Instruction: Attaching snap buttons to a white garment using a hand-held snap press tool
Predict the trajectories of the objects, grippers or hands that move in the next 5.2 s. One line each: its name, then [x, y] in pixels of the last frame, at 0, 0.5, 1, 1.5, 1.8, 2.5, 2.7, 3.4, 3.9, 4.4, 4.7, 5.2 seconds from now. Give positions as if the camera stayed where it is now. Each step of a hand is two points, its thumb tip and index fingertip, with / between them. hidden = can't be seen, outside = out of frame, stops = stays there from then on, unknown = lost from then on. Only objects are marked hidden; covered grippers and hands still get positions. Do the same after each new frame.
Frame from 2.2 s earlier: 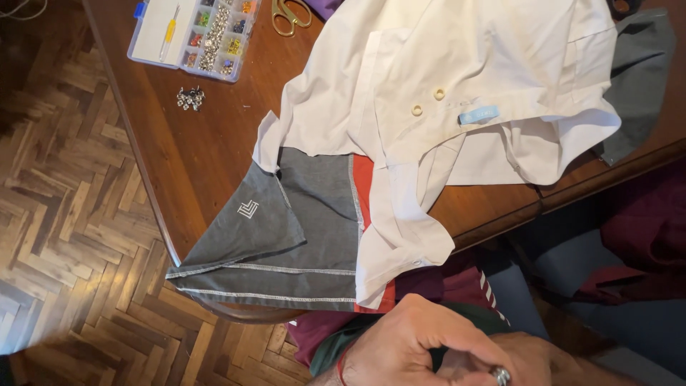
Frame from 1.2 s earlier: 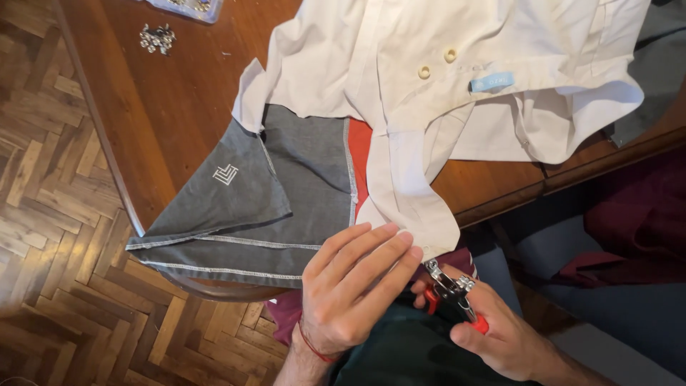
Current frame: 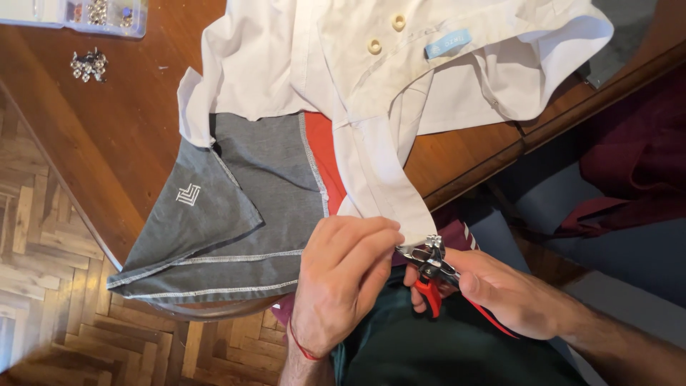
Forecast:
red-handled snap press pliers: [437, 271] [441, 272] [438, 265] [435, 261] [418, 262] [422, 276] [424, 272] [427, 281] [433, 282] [448, 292] [479, 292] [474, 269]
white garment with gray and red panels: [348, 96] [355, 95] [362, 100] [360, 100] [360, 96] [343, 96] [339, 95] [331, 98] [324, 99] [312, 103] [296, 113] [350, 103]
left hand: [390, 248]/[399, 239] [395, 255]/[392, 242] [373, 241]/[388, 231] [368, 240]/[384, 230] [382, 248]/[387, 238] [381, 247]/[376, 234] [380, 245]/[377, 233] [380, 253]/[383, 233] [375, 262]/[376, 246] [375, 270]/[384, 247] [401, 301]/[387, 259] [434, 353]/[403, 270]
right hand: [467, 276]/[411, 293] [465, 262]/[412, 298] [440, 213]/[418, 301] [437, 203]/[414, 301] [411, 270]/[406, 292] [397, 304]/[417, 295] [397, 302]/[417, 289] [403, 305]/[425, 300] [410, 301]/[434, 304] [417, 311]/[444, 310] [428, 314]/[445, 314] [426, 306]/[434, 304]

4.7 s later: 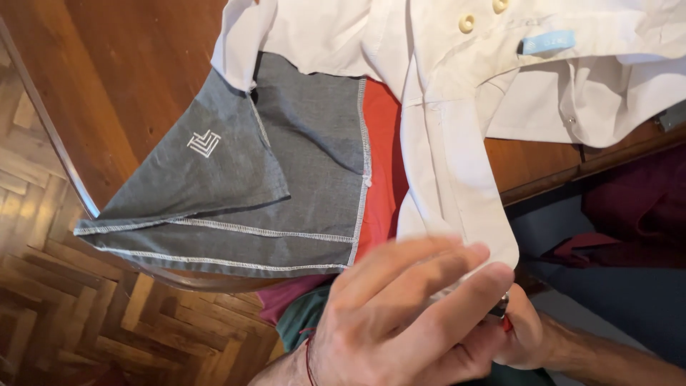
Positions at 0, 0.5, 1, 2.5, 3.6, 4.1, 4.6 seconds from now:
red-handled snap press pliers: [502, 311] [500, 287] [481, 327] [448, 325] [667, 261] outside outside
white garment with gray and red panels: [428, 75] [420, 81] [430, 84] [411, 86] [440, 81] [480, 83] [487, 80]
left hand: [499, 329]/[493, 278] [472, 373]/[436, 275] [428, 299]/[444, 282] [415, 280]/[407, 316] [381, 291]/[399, 288] [422, 294]/[416, 285] [446, 301]/[444, 282]
right hand: [445, 323]/[458, 325] [444, 315]/[448, 313] [435, 362]/[455, 370] [424, 353]/[410, 356] outside/[605, 281] unknown

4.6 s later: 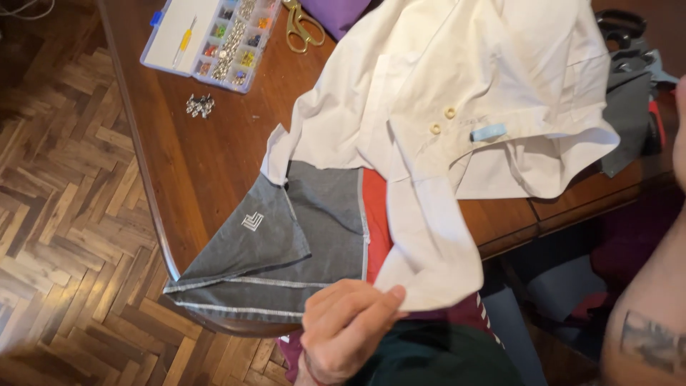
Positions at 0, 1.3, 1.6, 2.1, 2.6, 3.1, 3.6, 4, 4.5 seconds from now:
red-handled snap press pliers: [656, 94] [671, 73] [671, 73] [671, 73] [674, 66] outside outside stops
white garment with gray and red panels: [407, 163] [411, 152] [399, 142] [423, 129] [430, 121] [453, 120] [446, 117] [436, 109] [415, 130]
small cream plastic ring: [435, 129] [435, 129] [532, 86] outside outside stops
left hand: [401, 305]/[400, 292] [446, 317]/[435, 317] [449, 301]/[440, 304] [424, 301]/[422, 302] [450, 269]/[449, 269] [468, 259]/[480, 270] [465, 213]/[472, 188] [477, 158]/[490, 128] [419, 166]/[431, 152]
right hand: [676, 92]/[673, 97] [536, 141]/[527, 120] [430, 139]/[430, 136] outside [674, 81]/outside outside outside/[674, 105] [472, 241]/[457, 245] [538, 156]/[559, 131]

